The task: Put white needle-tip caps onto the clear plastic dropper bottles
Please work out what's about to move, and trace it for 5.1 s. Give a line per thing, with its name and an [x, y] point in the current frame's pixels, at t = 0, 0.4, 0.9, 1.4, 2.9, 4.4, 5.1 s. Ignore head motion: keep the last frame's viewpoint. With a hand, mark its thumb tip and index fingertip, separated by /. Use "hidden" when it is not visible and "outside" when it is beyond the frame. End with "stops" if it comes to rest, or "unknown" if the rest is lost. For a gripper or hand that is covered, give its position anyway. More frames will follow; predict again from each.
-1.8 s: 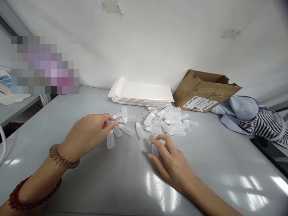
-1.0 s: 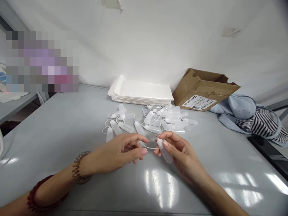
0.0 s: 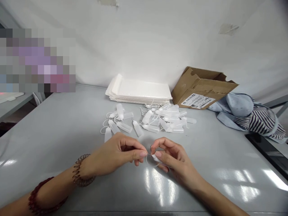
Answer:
clear plastic dropper bottle: [161, 160] [160, 160] [164, 160] [163, 164] [165, 162] [144, 148] [126, 120]
left hand: [148, 154]/[148, 162] [149, 154]/[148, 163] [147, 160]/[145, 169] [145, 162]/[144, 173] [143, 158]/[145, 166] [131, 142]/[130, 149] [112, 115]/[114, 118]
right hand: [155, 152]/[153, 152] [155, 150]/[154, 150] [151, 158]/[155, 156] [150, 164]/[153, 165] [151, 160]/[155, 161] [149, 152]/[148, 150] [144, 158]/[140, 140]

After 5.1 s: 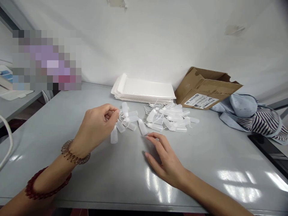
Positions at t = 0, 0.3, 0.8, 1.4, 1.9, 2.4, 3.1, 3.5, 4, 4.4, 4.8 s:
clear plastic dropper bottle: [143, 127] [143, 127] [147, 120] [165, 135] [162, 139] [158, 146] [159, 147] [161, 147] [158, 152] [157, 157] [157, 157]
left hand: [119, 113]/[120, 115] [119, 114]/[121, 116] [126, 119]/[126, 122] [145, 133]/[145, 136] [143, 132]/[144, 135] [145, 136]/[146, 136] [145, 136]/[145, 137] [144, 141]/[148, 144] [145, 147]/[150, 152] [144, 152]/[147, 160] [147, 155]/[150, 156]
right hand: [149, 154]/[145, 138] [147, 144]/[143, 133] [144, 123]/[143, 121] [169, 133]/[164, 130] [164, 140]/[160, 135] [160, 144]/[155, 144] [161, 143]/[155, 145] [161, 143]/[157, 147] [156, 146]/[154, 151] [155, 149]/[151, 159] [155, 150]/[152, 160]

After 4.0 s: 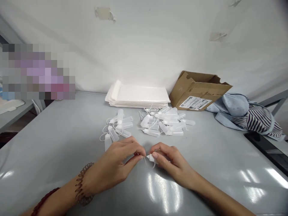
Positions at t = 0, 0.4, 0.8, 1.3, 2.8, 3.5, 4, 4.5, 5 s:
clear plastic dropper bottle: [154, 159] [153, 165] [153, 165] [154, 163] [159, 162] [153, 164] [124, 120] [134, 121] [134, 121]
clear plastic dropper bottle: [145, 121] [145, 121] [145, 121] [145, 121] [145, 121] [145, 121] [144, 122] [149, 121] [159, 142]
left hand: [140, 155]/[146, 161] [139, 160]/[143, 169] [143, 163]/[146, 164] [144, 161]/[143, 167] [144, 158]/[145, 166] [141, 162]/[141, 169] [123, 122]/[121, 125] [125, 130]/[123, 132] [141, 147]/[143, 131]
right hand: [152, 153]/[150, 158] [151, 157]/[148, 167] [151, 157]/[149, 168] [152, 156]/[151, 166] [159, 153]/[158, 166] [154, 155]/[152, 164] [148, 124]/[147, 119] [147, 121]/[148, 119] [157, 145]/[156, 139]

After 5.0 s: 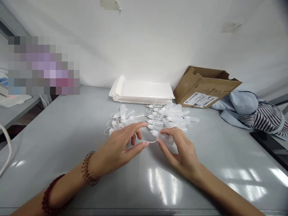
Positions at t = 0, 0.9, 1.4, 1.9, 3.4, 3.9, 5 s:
clear plastic dropper bottle: [164, 138] [165, 139] [159, 145] [159, 144] [155, 148] [157, 144] [156, 149]
left hand: [145, 142]/[148, 127] [147, 145]/[142, 149] [145, 144]/[148, 145] [145, 144]/[148, 145] unknown
right hand: [161, 140]/[161, 135] [166, 146]/[164, 148] [162, 153]/[158, 148] [163, 152]/[156, 145] [162, 155]/[151, 153] [164, 150]/[152, 149] [161, 154]/[150, 152]

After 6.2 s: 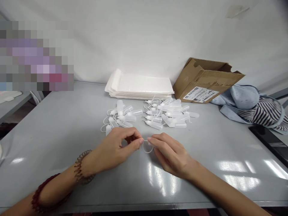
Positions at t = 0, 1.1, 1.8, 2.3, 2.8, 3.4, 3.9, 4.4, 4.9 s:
clear plastic dropper bottle: [153, 142] [136, 105] stops
clear plastic dropper bottle: [155, 125] [151, 132] [149, 141] [153, 134] [152, 134] [152, 134] [153, 133] [151, 135] [150, 138]
left hand: [142, 139]/[140, 148] [136, 127]/[136, 128] [132, 123]/[135, 119] [134, 127]/[135, 128] [136, 130]/[138, 133] [135, 129]/[137, 132] [136, 130]/[138, 133] stops
right hand: [159, 147]/[148, 142] [156, 137]/[150, 133] [156, 143]/[148, 138] [159, 138]/[153, 132] [159, 138]/[153, 131] [159, 138]/[153, 132] [161, 137]/[155, 131] [160, 140]/[153, 133] [156, 143]/[150, 136]

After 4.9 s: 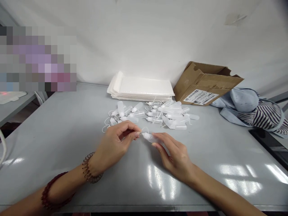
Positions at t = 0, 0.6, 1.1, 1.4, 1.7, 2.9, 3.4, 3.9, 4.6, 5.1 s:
clear plastic dropper bottle: [151, 139] [151, 140] [149, 144] [148, 146] [147, 145] [134, 114] stops
clear plastic dropper bottle: hidden [179, 120] [179, 120] [179, 120] [179, 120] [179, 120] [183, 120] [183, 122] [154, 145] [156, 146]
left hand: [139, 131]/[140, 134] [150, 150]/[150, 126] [149, 154]/[149, 128] [146, 153]/[150, 129] [145, 154]/[149, 130] [133, 123]/[131, 129] [133, 124]/[132, 132] [138, 131]/[140, 133] [142, 133]/[145, 131] [146, 136]/[148, 142]
right hand: [157, 144]/[151, 137] [150, 144]/[148, 143] [146, 148]/[145, 146] [144, 151]/[144, 148] [145, 150]/[144, 147] [184, 121]/[181, 117] [194, 123]/[183, 123] [183, 124]/[180, 114] [154, 150]/[151, 142] [156, 151]/[152, 143]

